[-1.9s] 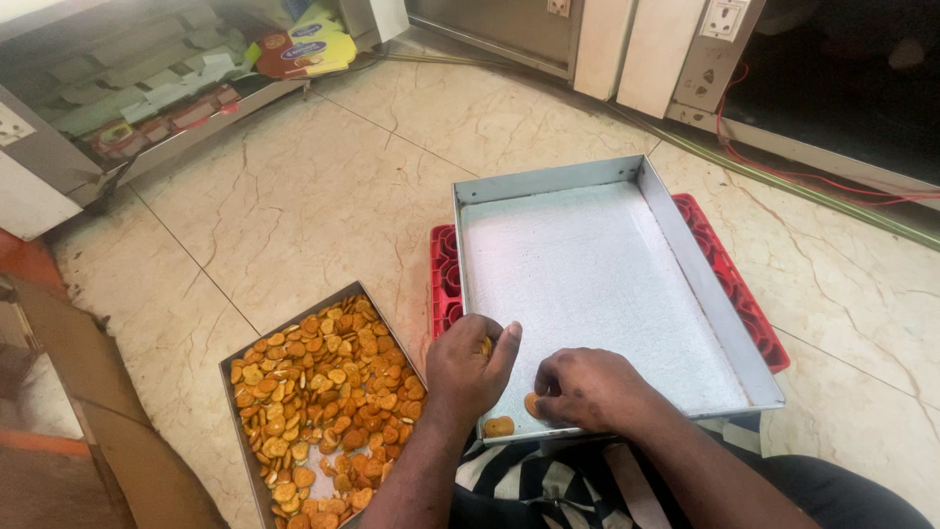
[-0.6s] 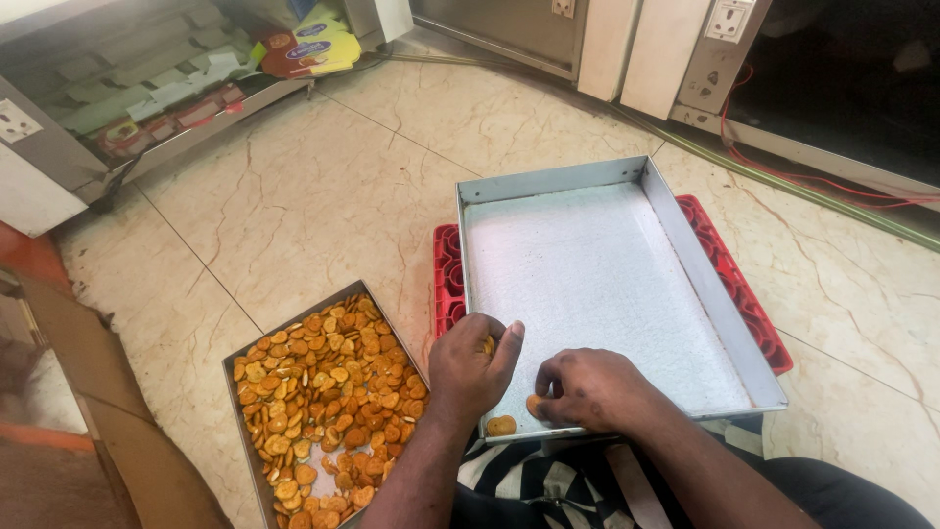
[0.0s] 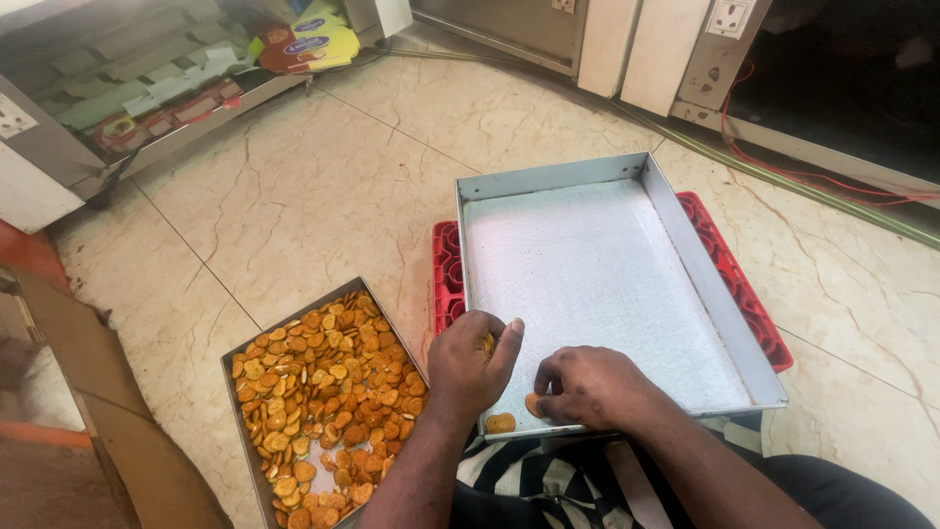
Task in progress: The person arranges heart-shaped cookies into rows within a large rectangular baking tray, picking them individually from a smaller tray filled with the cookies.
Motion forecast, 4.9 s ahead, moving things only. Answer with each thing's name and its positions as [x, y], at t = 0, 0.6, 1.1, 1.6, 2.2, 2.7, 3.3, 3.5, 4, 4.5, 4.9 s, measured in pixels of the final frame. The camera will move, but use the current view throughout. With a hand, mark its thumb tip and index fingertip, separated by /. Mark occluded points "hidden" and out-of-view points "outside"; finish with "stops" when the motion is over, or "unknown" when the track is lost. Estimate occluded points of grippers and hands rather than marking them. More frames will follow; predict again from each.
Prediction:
heart-shaped cookie: [535, 403] [535, 411] [529, 422] [528, 424] hidden hidden [528, 424] stops
heart-shaped cookie: hidden hidden hidden hidden [569, 365] [562, 390] [555, 415] stops
handful of heart-shaped cookies: [485, 344] [472, 332] [474, 340] [482, 338] [545, 363] [540, 360] [528, 359] [524, 359] [514, 358] [543, 359] [523, 357]
left hand: [517, 322]/[501, 343] [500, 311]/[494, 331] [502, 315]/[491, 337] [510, 309]/[505, 326] [535, 335]/[532, 326] [571, 350]/[559, 358] [512, 324]/[512, 334] [516, 325]/[516, 335] [522, 333]/[512, 318] [569, 341]/[544, 325] [554, 336]/[532, 321]
right hand: [534, 412]/[552, 400] [533, 416]/[551, 406] [536, 424]/[544, 417] [528, 418]/[533, 395] [572, 374]/[567, 355] [569, 385]/[569, 345] [558, 414]/[561, 407] [560, 415]/[571, 412] [557, 419]/[566, 415] [553, 378]/[558, 347] [603, 338]/[595, 330]

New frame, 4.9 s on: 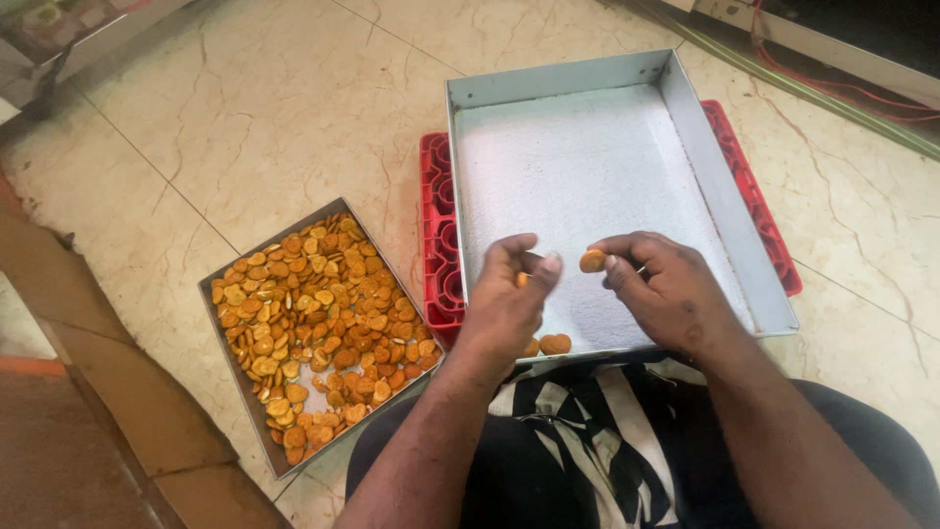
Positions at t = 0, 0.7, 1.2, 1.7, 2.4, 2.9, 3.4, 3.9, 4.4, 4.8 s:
heart-shaped cookie: [593, 260] [589, 339] [588, 342] [590, 339] stops
heart-shaped cookie: hidden hidden hidden [537, 291] [628, 313] [620, 333] [625, 324] stops
heart-shaped cookie: hidden hidden hidden hidden [532, 282] [540, 279] [551, 257] [654, 293] [659, 322] [669, 304]
left hand: [558, 256]/[534, 242] [529, 246]/[522, 247] [532, 247]/[523, 246] [512, 237]/[533, 241] [532, 248]/[532, 246] [538, 255]/[536, 250] [535, 246]/[532, 243] [575, 248]/[577, 245] [577, 256]/[583, 255] [593, 264]/[585, 252]
right hand: [612, 260]/[602, 251] [593, 325]/[598, 327] [597, 331]/[594, 333] [547, 320]/[546, 287] [619, 313]/[617, 294] [620, 335]/[618, 328] [615, 301]/[605, 278] [654, 309]/[644, 292] [655, 336]/[649, 322] [664, 322]/[649, 312]

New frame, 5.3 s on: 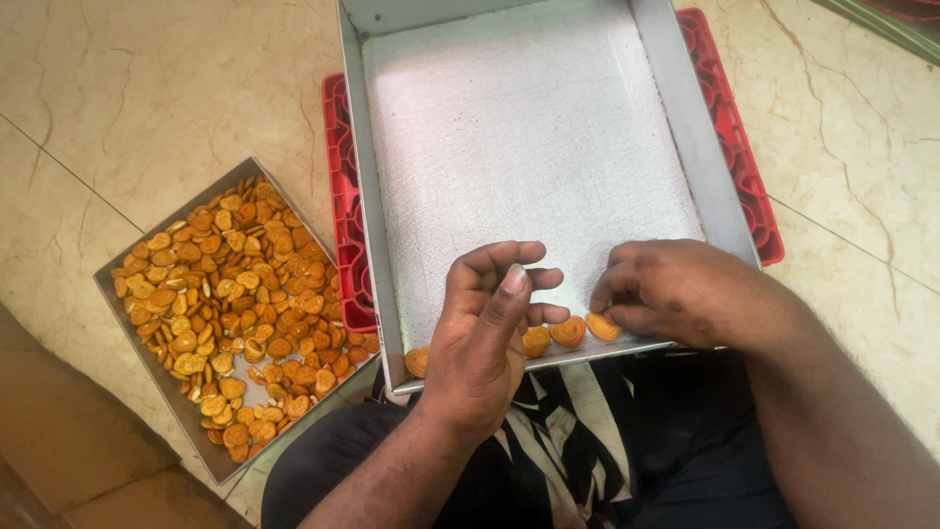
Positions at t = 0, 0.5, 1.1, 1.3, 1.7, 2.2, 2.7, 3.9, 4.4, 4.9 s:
heart-shaped cookie: hidden hidden hidden hidden hidden hidden [599, 277] [640, 318] stops
heart-shaped cookie: hidden hidden hidden hidden hidden hidden hidden [571, 267] [575, 269] [661, 266]
handful of heart-shaped cookies: hidden hidden hidden [252, 325] [208, 273] [572, 244] [590, 290] [559, 279] [564, 282] hidden
left hand: [514, 275]/[519, 246] [104, 304]/[130, 297] [318, 323]/[295, 311] [269, 311]/[257, 315] [185, 250]/[220, 260] [535, 184]/[594, 252] [584, 225]/[614, 274] [544, 203]/[591, 258] [550, 209]/[583, 227] [586, 217]/[574, 232]
right hand: [604, 327]/[596, 308] [603, 299]/[607, 279] [555, 296]/[574, 286] [552, 292]/[571, 286] [562, 289]/[577, 275] [598, 277]/[580, 227] [624, 282]/[601, 248] [641, 319]/[636, 302] [585, 299]/[582, 250] [659, 271]/[667, 251]

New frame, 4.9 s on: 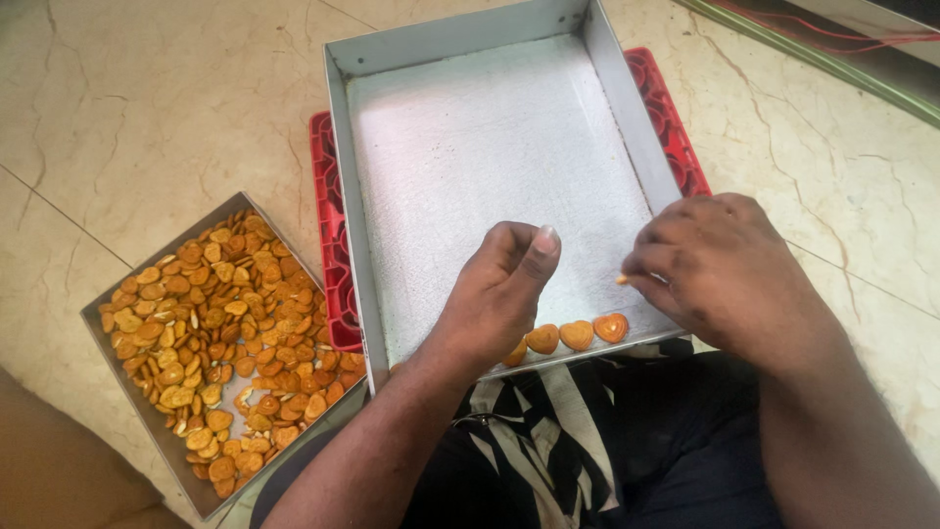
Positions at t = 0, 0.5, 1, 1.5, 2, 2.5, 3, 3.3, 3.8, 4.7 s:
heart-shaped cookie: [624, 278] [644, 316] [644, 320] stops
heart-shaped cookie: hidden hidden hidden hidden hidden [671, 292] [684, 302] [686, 301] [686, 303] [685, 313]
handful of heart-shaped cookies: hidden hidden hidden hidden [545, 292] [529, 287] stops
left hand: [550, 233]/[545, 250] [569, 250]/[556, 260] [557, 237]/[551, 260] [557, 251]/[546, 232] [602, 299]/[563, 226] [577, 274]/[561, 278] [576, 267]/[560, 276] stops
right hand: [624, 283]/[631, 265] [641, 307]/[642, 298] [647, 319]/[650, 308] [538, 331]/[527, 252] [567, 318]/[573, 285] [679, 294]/[674, 282] [688, 299]/[705, 296] [706, 301]/[704, 291] [705, 305]/[693, 290] [716, 322]/[702, 290]

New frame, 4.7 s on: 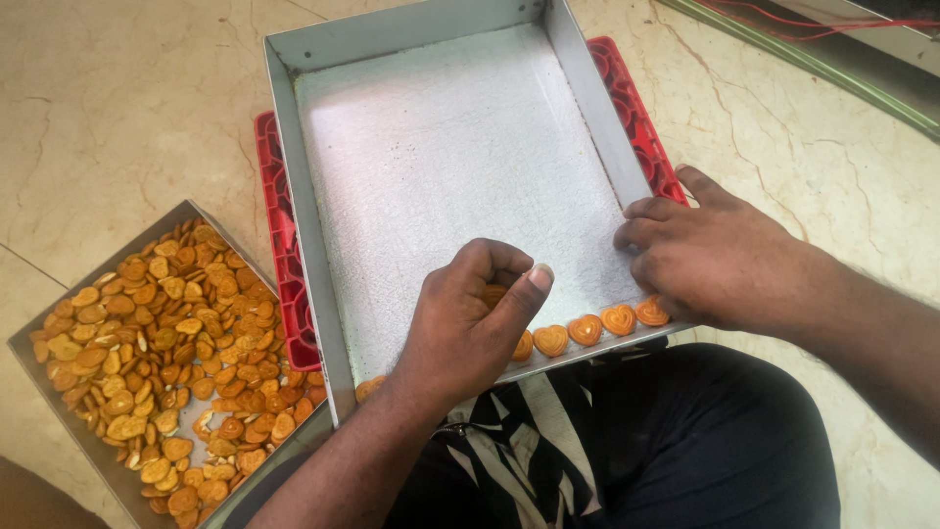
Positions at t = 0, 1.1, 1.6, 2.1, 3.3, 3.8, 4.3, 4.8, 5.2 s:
heart-shaped cookie: hidden [370, 273] [374, 326] [355, 365] [355, 376] stops
heart-shaped cookie: hidden hidden hidden hidden [332, 296] [402, 330] [404, 356] stops
handful of heart-shaped cookies: [493, 295] hidden hidden hidden [337, 279] hidden hidden hidden hidden
left hand: [542, 272]/[529, 279] [321, 235]/[331, 216] [288, 206]/[311, 213] [265, 203]/[291, 213] [266, 220]/[341, 219] [97, 238]/[126, 247] [138, 319]/[152, 321] [273, 367]/[229, 348] [180, 365]/[175, 373]
right hand: [682, 320]/[667, 288] [383, 274]/[388, 236] [384, 334]/[370, 323] [371, 368]/[373, 343] [342, 309]/[343, 278] [409, 332]/[409, 301] [406, 352]/[420, 336] [405, 344]/[414, 326] [398, 332]/[407, 311]

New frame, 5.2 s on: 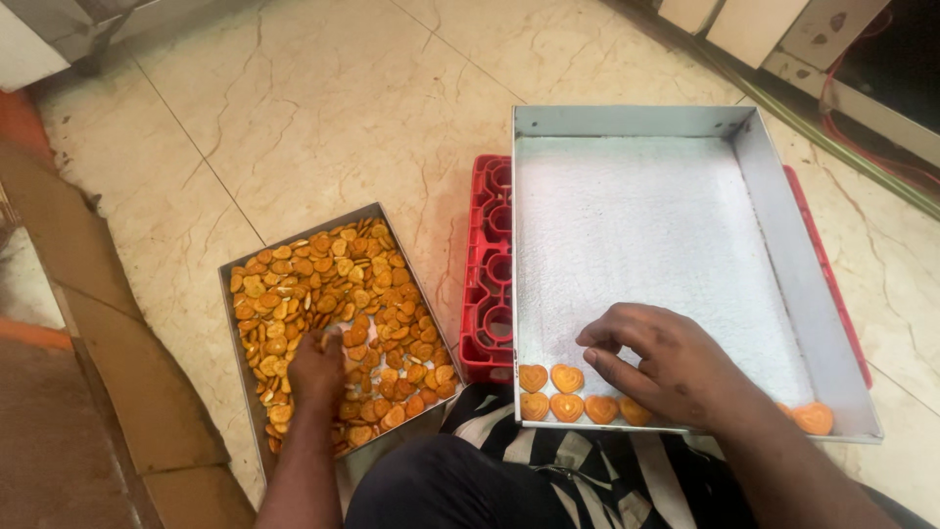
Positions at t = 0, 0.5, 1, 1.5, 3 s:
heart-shaped cookie: hidden hidden [631, 310] [607, 345] hidden
handful of heart-shaped cookies: [332, 338] [503, 236] [579, 324] [586, 320] [592, 321]
left hand: [335, 327]/[326, 333] [532, 213]/[524, 220] [585, 270]/[600, 281] [593, 269]/[598, 288] [594, 266]/[602, 289]
right hand: [584, 355]/[585, 341] [617, 323]/[616, 301] [642, 319]/[627, 294] [619, 365]/[628, 353] [596, 384]/[584, 357]

